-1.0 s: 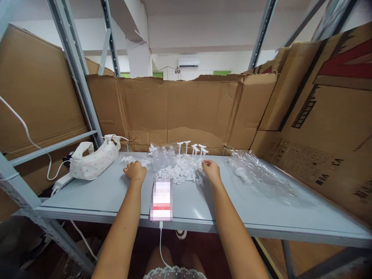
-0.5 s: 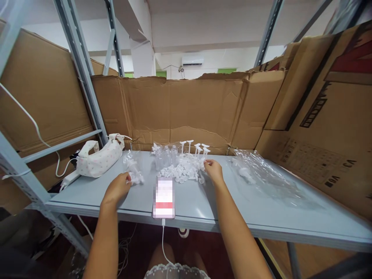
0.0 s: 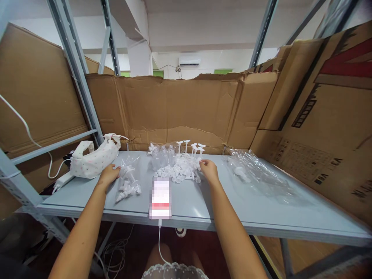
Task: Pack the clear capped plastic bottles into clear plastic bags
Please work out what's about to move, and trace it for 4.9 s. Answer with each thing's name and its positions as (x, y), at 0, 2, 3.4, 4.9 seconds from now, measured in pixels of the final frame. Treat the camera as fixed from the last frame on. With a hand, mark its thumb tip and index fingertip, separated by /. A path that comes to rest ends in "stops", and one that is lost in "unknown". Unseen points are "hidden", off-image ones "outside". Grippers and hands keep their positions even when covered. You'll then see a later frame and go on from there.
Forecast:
clear plastic bag: (127, 181) (179, 152) (191, 153) (187, 154)
clear syringe-style bottle with white plunger: hidden (178, 153) (193, 153) (189, 153)
bunch of small white plastic nozzles: (128, 188) (195, 162) (212, 158) (204, 153)
left hand: (123, 168)/(119, 167) (162, 152)/(157, 144) (158, 173)/(159, 168) (163, 155)/(163, 159)
right hand: (201, 162)/(200, 162) (184, 162)/(178, 158) (201, 153)/(199, 156) (198, 154)/(197, 153)

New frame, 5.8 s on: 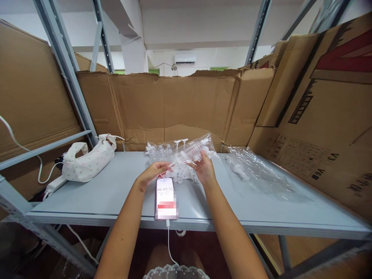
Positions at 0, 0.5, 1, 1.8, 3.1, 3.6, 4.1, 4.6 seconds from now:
clear plastic bag: (189, 152) (195, 151) (210, 144) (207, 149) (202, 148) (190, 141) (191, 140) (210, 130)
clear syringe-style bottle with white plunger: (191, 152) (178, 158) (160, 134) (145, 161) (142, 163) stops
bunch of small white plastic nozzles: (201, 154) (213, 152) (221, 156) (220, 156) (216, 155) (199, 142) (184, 169) hidden
left hand: (171, 167)/(174, 169) (165, 162)/(164, 170) (149, 154)/(151, 159) (145, 175)/(143, 174) (171, 161)/(177, 158) (177, 166)/(178, 162) (177, 165)/(174, 165) (174, 163)/(172, 162)
right hand: (201, 151)/(199, 151) (213, 149)/(212, 146) (230, 152)/(227, 149) (223, 151)/(221, 149) (205, 151)/(212, 143) (193, 142)/(199, 135) (191, 140)/(197, 131) (209, 134)/(221, 122)

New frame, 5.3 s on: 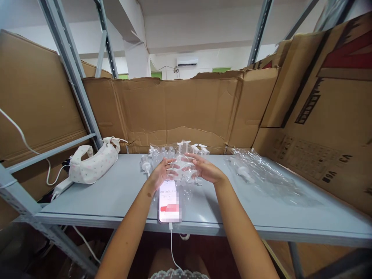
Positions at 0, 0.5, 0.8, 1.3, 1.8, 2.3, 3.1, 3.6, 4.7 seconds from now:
clear plastic bag: (184, 172) (186, 195) (188, 210) (189, 209) (181, 215) (194, 228) (205, 211) (188, 195) (189, 145)
left hand: (166, 157)/(176, 162) (177, 169)/(175, 171) (169, 160)/(173, 171) (169, 160)/(176, 164) (169, 161)/(176, 164) (179, 175)/(177, 179) (174, 170)/(167, 177) (172, 163)/(174, 168) (176, 170)/(174, 170)
right hand: (193, 162)/(186, 155) (196, 156)/(195, 158) (187, 162)/(187, 166) (188, 160)/(187, 167) (186, 163)/(189, 170) (178, 176)/(184, 182) (189, 164)/(189, 170) (191, 159)/(190, 163) (198, 155)/(194, 155)

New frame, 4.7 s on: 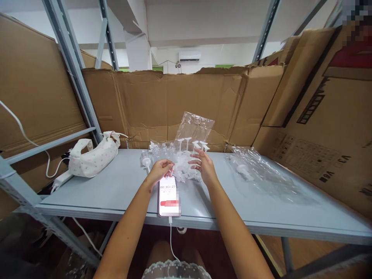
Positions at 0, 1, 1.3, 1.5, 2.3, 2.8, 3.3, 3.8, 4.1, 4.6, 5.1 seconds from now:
clear plastic bag: (191, 141) (180, 145) (178, 152) (179, 151) (178, 152) (208, 132) (238, 152) (262, 167) stops
clear syringe-style bottle with white plunger: (145, 160) (145, 160) (145, 160) (145, 160) (145, 160) (145, 159) (145, 159) (145, 157) (145, 141) (171, 154) (189, 157)
left hand: (176, 165)/(174, 166) (172, 158)/(176, 160) (170, 157)/(166, 149) (171, 159)/(166, 152) (172, 163)/(170, 159) (150, 157)/(151, 156) (149, 166)/(150, 163) (148, 161)/(149, 162) (151, 153)/(153, 152) (167, 158)/(167, 159) (174, 163)/(173, 156)
right hand: (199, 151)/(194, 151) (190, 157)/(193, 147) (183, 161)/(193, 149) (184, 161)/(193, 152) (186, 163)/(187, 158) (214, 151)/(214, 146) unknown

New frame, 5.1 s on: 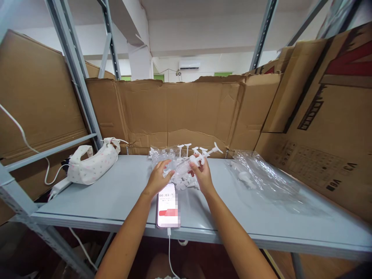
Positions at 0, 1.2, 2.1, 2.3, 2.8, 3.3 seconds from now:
clear syringe-style bottle with white plunger: (189, 164) (184, 166) (182, 166) (186, 164) (188, 165) (183, 171)
left hand: (173, 170)/(173, 163) (168, 165)/(171, 169) (165, 162)/(164, 174) (163, 163)/(161, 175) (169, 173)/(170, 164) (180, 179)/(178, 168)
right hand: (190, 163)/(193, 158) (194, 162)/(194, 162) (190, 166)/(191, 161) (192, 167)/(193, 159) (196, 162)/(195, 160) (193, 161)/(188, 166)

